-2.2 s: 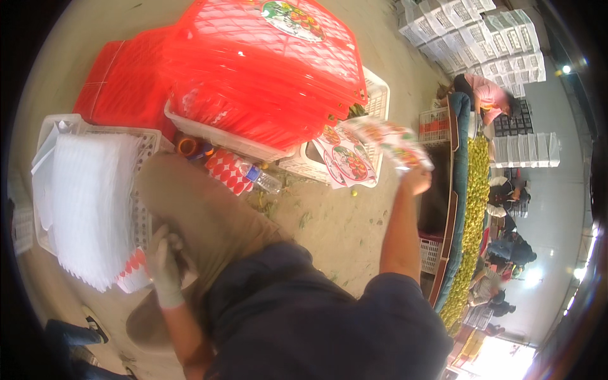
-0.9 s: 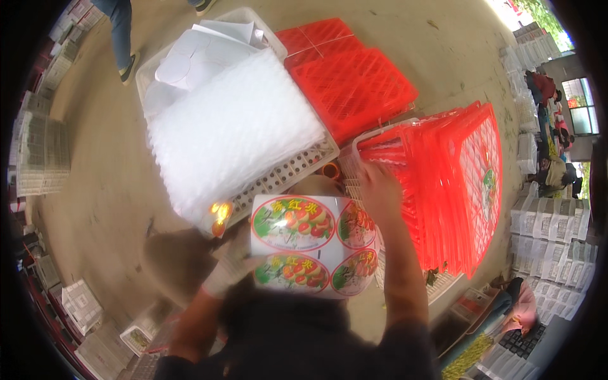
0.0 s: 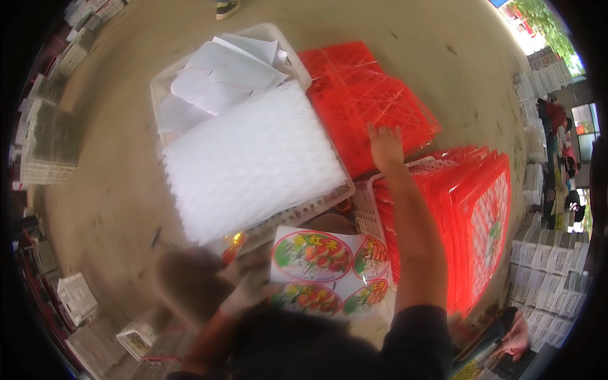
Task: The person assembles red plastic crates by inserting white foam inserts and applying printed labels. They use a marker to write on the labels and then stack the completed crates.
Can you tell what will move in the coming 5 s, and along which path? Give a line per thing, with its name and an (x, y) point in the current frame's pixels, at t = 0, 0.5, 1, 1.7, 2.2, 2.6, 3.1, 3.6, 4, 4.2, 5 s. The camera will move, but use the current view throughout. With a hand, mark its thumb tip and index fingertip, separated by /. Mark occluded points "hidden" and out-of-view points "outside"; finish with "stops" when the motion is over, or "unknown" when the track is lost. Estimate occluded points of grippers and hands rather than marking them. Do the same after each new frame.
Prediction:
sheet of large oval fruit labels: (333, 275) (322, 277) (315, 278) (311, 291) (331, 284) (317, 275) (306, 294) (300, 300) (302, 299) (302, 299) (318, 283)
red plastic lattice crate lid: (380, 116) (251, 134) (247, 158) stops
large oval fruit label: (312, 256) (325, 241) (310, 253) (314, 264) (333, 265) (318, 251) (288, 272) (280, 282) (284, 283) (285, 285) (373, 183)
left hand: (281, 287)/(284, 271) (288, 284)/(289, 269) (283, 279)/(287, 260) (299, 291)/(306, 282) (332, 299)/(331, 289) (293, 281)/(302, 270) (268, 301)/(278, 283) (276, 306)/(285, 287) (284, 309)/(291, 294) (284, 311)/(292, 296) (276, 290)/(284, 280)
right hand: (374, 141)/(372, 122) (228, 234)/(202, 215) (217, 244)/(202, 224) (313, 289)/(316, 273) (347, 292)/(347, 281) (326, 289)/(334, 272) (294, 294)/(298, 277) (289, 295)/(287, 287) (302, 299)/(294, 296) (306, 300)/(301, 296) (414, 181)/(407, 173)

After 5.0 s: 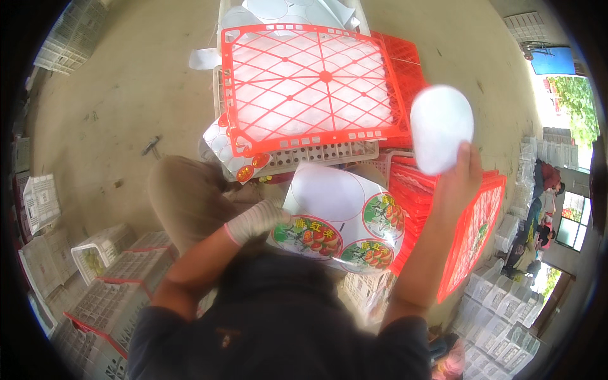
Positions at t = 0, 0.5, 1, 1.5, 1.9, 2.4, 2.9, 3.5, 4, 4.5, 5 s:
sheet of large oval fruit labels: (340, 220) (326, 219) (331, 216) (337, 215) (336, 216) (339, 215) (333, 205) (343, 216) stops
large oval fruit label: (442, 128) (318, 79) (314, 78) (318, 81) stops
sheet of small red oval stickers: (233, 150) (233, 150) (233, 150) (232, 150) (231, 146) (230, 144) (203, 124) (270, 120) (276, 120) (233, 152) (238, 152)
small red oval sticker: hidden hidden hidden hidden hidden hidden hidden hidden (255, 164) (244, 185) (268, 195)
left hand: (292, 220)/(300, 213) (294, 218)/(298, 212) (299, 214)/(298, 210) (253, 174)/(250, 182) (234, 173)/(235, 177) (234, 161)/(226, 164) (208, 142)/(204, 142) (258, 177)/(260, 164) (242, 174)/(256, 169) (250, 195)/(255, 186) (257, 205)/(258, 203)
right hand: (462, 142)/(455, 138) (316, 99)/(316, 87) (321, 104)/(337, 77) (351, 201)/(360, 183) (331, 197)/(335, 185) (326, 199)/(327, 187) (321, 198)/(323, 181) (318, 134)/(314, 130) (313, 139)/(310, 130) (263, 195)/(258, 179) (289, 182)/(287, 180)

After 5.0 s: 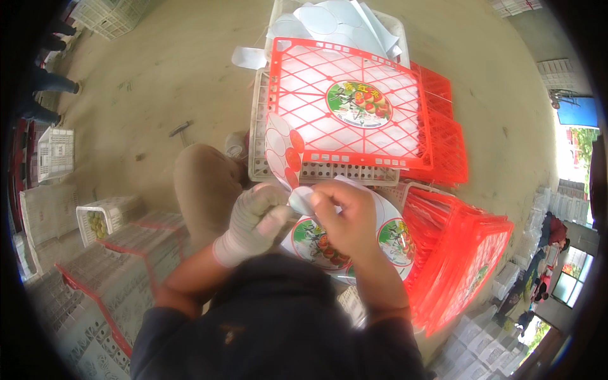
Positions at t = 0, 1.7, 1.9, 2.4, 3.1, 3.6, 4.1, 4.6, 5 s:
sheet of small red oval stickers: (283, 157) (266, 187) (282, 174) (285, 191) (274, 194) (272, 201) (263, 200) (247, 199) (258, 202)
small red oval sticker: (302, 200) (403, 111) stops
small red oval sticker: hidden (289, 146) (309, 132) (304, 147) (294, 174) (294, 187) (291, 177) (300, 99) (303, 91)
left hand: (283, 208)/(284, 206) (245, 177)/(274, 170) (275, 181)/(281, 179) (281, 199)/(283, 173) (270, 203)/(285, 176) (273, 209)/(288, 194) (263, 207)/(278, 179) (246, 201)/(258, 180) (256, 206)/(269, 189)
right hand: (318, 193)/(316, 191) (304, 191)/(308, 181) (331, 178)/(334, 168) (319, 182)/(318, 166) (298, 191)/(300, 169) (298, 191)/(296, 183) (296, 179)/(296, 176) (295, 113)/(299, 98) (315, 141)/(327, 107)

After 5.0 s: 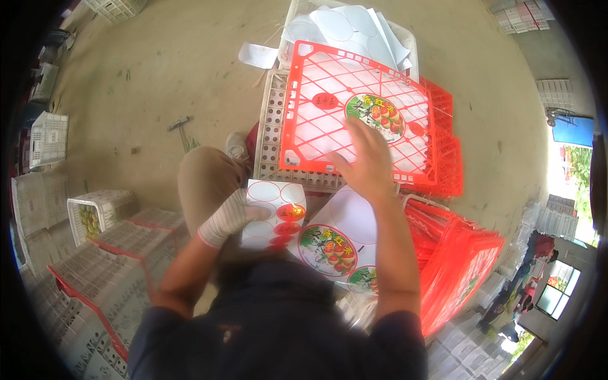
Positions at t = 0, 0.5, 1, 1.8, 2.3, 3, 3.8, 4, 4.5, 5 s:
red plastic lattice crate lid: (369, 117) (391, 94) (446, 70) (475, 293) (479, 276) stops
large oval fruit label: (375, 118) (397, 88) (458, 207) (476, 297) (478, 282) stops
sheet of small red oval stickers: (275, 215) (277, 217) (277, 215) (279, 216) (302, 217) (340, 182) (364, 135) (344, 143) (342, 147) (335, 151)
small red oval sticker: (325, 101) (348, 70) hidden hidden hidden hidden hidden hidden hidden hidden
tied bundle of red crate lids: (441, 109) (441, 109) (441, 109) (441, 109) (441, 109) (441, 109) (441, 109) (434, 97) (428, 100) (433, 99)
left hand: (268, 215)/(281, 198) (272, 210)/(280, 200) (268, 204)/(276, 191) (267, 202)/(273, 192) (288, 213)/(296, 194) (323, 199)/(329, 182) (348, 137)/(353, 119) (338, 140)/(332, 126) (347, 137)/(336, 136) (349, 150)/(341, 148)
right hand: (332, 153)/(348, 121) (434, 140)/(430, 115) (495, 126)/(499, 106) (454, 307)/(463, 299) (428, 244)/(435, 231) (398, 177)/(401, 168) (440, 117)/(441, 118) (426, 110)/(427, 114) (423, 113)/(424, 115) (429, 109)/(431, 113)

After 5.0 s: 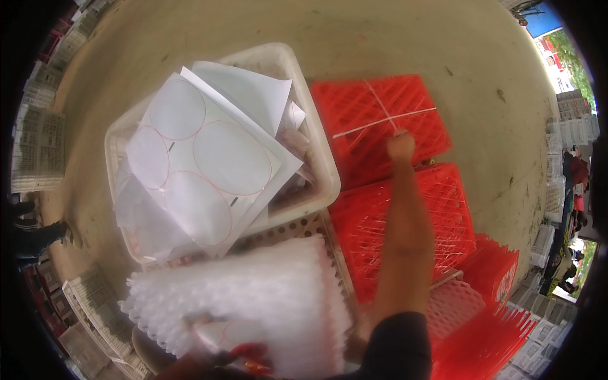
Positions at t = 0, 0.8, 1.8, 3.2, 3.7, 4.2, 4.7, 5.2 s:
sheet of small red oval stickers: (235, 344) (236, 333) (238, 334) (220, 353) stops
tied bundle of red crate lids: (385, 123) (455, 177) (423, 281) (426, 270) stops
left hand: (246, 345)/(246, 329) (233, 322)/(236, 307) (226, 312)/(211, 292) outside outside outside outside outside
right hand: (388, 134)/(394, 138) (481, 189)/(487, 199) (403, 332)/(415, 321) outside outside stops

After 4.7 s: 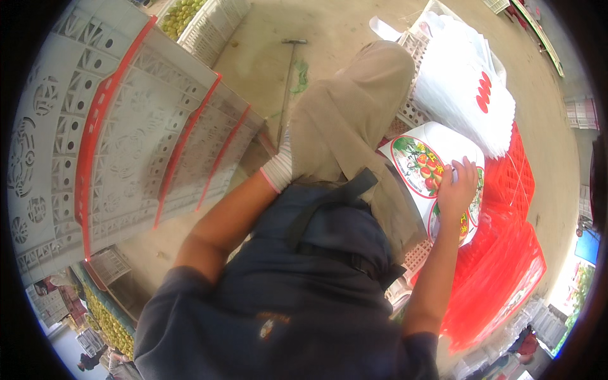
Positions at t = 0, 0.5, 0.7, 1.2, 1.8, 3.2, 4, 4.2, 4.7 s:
sheet of large oval fruit labels: (437, 180) (442, 182) (438, 179) (436, 185) (444, 191) stops
small green lighter: hidden hidden hidden hidden (427, 144) (515, 192) stops
left hand: (316, 127)/(332, 117) (335, 150)/(341, 125) (319, 155)/(327, 132) (271, 166)/(276, 146) (424, 147)/(429, 139) (453, 92)/(463, 77) stops
right hand: (449, 168)/(455, 164) (449, 169)/(454, 165) (443, 170)/(448, 166) (428, 175)/(437, 167) (439, 155)/(445, 131) (515, 185)/(513, 201) (512, 187)/(509, 200) stops

